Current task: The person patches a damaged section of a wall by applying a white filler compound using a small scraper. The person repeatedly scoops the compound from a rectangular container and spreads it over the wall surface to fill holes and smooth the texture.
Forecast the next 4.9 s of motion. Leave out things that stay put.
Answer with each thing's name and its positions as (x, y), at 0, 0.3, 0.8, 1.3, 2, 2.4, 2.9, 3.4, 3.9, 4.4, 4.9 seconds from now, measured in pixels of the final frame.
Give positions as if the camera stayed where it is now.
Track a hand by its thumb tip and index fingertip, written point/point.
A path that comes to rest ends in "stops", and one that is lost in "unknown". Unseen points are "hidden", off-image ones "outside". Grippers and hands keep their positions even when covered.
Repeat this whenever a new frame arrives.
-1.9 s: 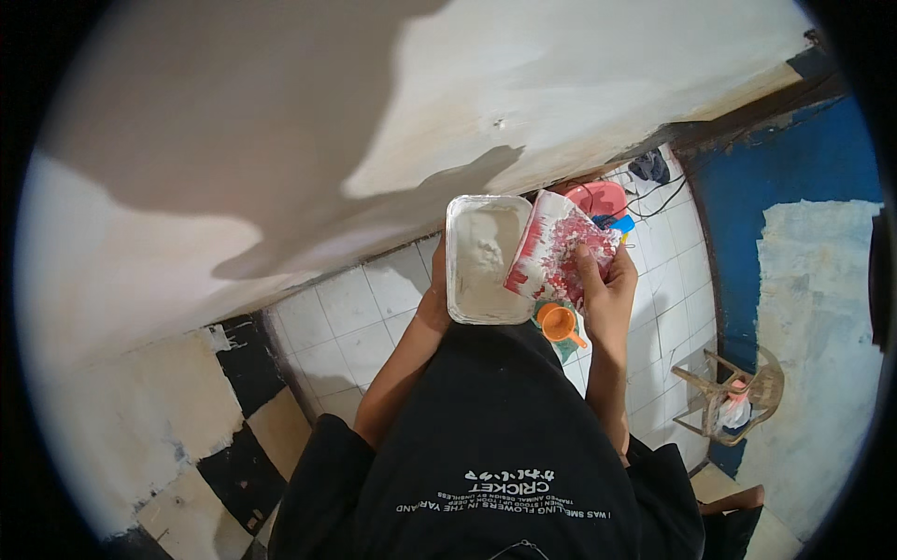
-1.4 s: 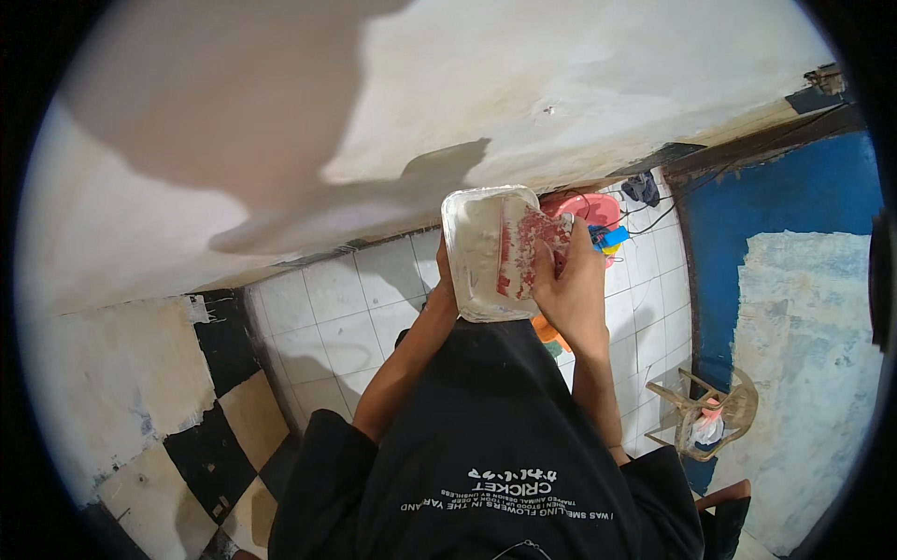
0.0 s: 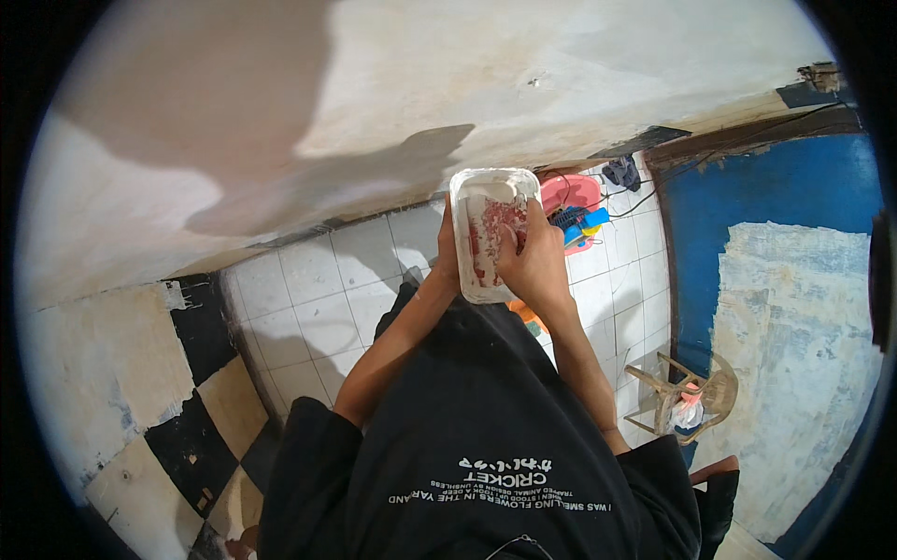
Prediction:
white rectangular filler container: (495, 235) (493, 237) (494, 235) (489, 231) (496, 216) stops
red plastic scraper: (496, 238) (499, 233) (498, 235) (536, 222) (494, 213) (527, 203) (518, 217) (510, 207) (511, 209) (515, 198) (493, 218)
right hand: (507, 229)/(517, 217) (514, 220)/(523, 205) (510, 226)/(513, 211) (545, 217)/(553, 207) (487, 243)/(493, 219) (533, 208)/(540, 190) (527, 223)/(534, 212) (513, 219)/(518, 190) (519, 217)/(527, 200) (527, 209)/(529, 189) (506, 229)/(510, 210)

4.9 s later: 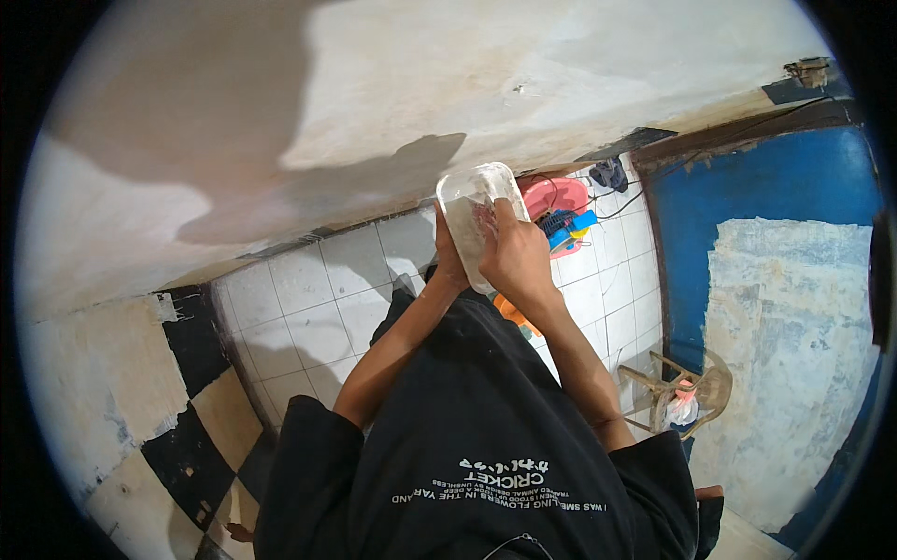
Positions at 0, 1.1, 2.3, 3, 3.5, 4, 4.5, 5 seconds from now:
red plastic scraper: (485, 223) (519, 216) (507, 224) (501, 227) (504, 222) (512, 217) (514, 219) (501, 229)
right hand: (498, 234)/(501, 214) (525, 214)/(537, 200) (520, 221)/(532, 209) (516, 229)/(523, 214) (521, 219)/(530, 206) (523, 221)/(532, 209) (527, 223)/(537, 211) (517, 226)/(526, 215)

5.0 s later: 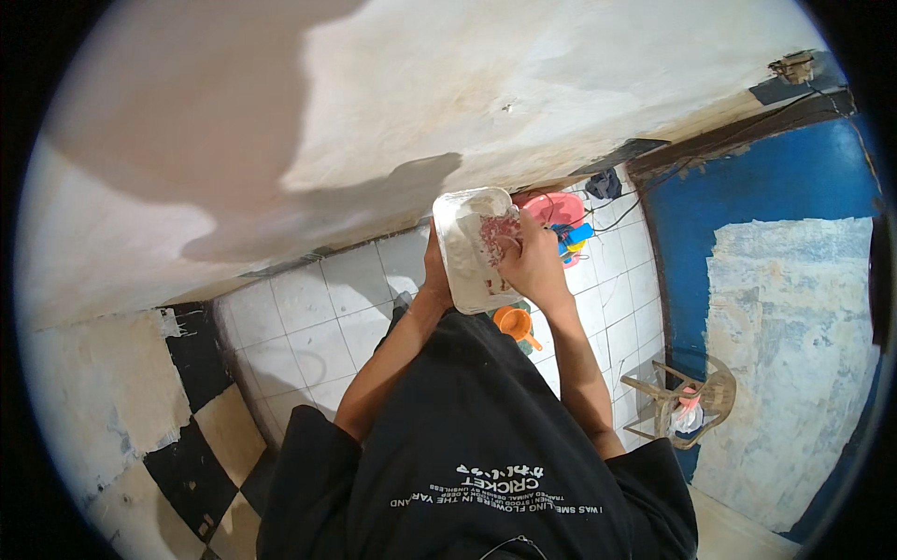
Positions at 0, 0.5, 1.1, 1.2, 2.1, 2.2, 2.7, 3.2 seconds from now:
white rectangular filler container: (479, 249) (478, 248) (477, 246) (476, 250) (475, 245) (476, 244) (486, 233) (541, 211)
red plastic scraper: (495, 244) (507, 232) (503, 228) (496, 235) (507, 234) (515, 232) (526, 231) (573, 214)
right hand: (510, 241)/(518, 230) (515, 232)/(522, 220) (516, 228)/(523, 215) (508, 232)/(514, 220) (519, 229)/(523, 220) (529, 224)/(534, 222) (543, 231)/(552, 225) (588, 213)/(597, 212)

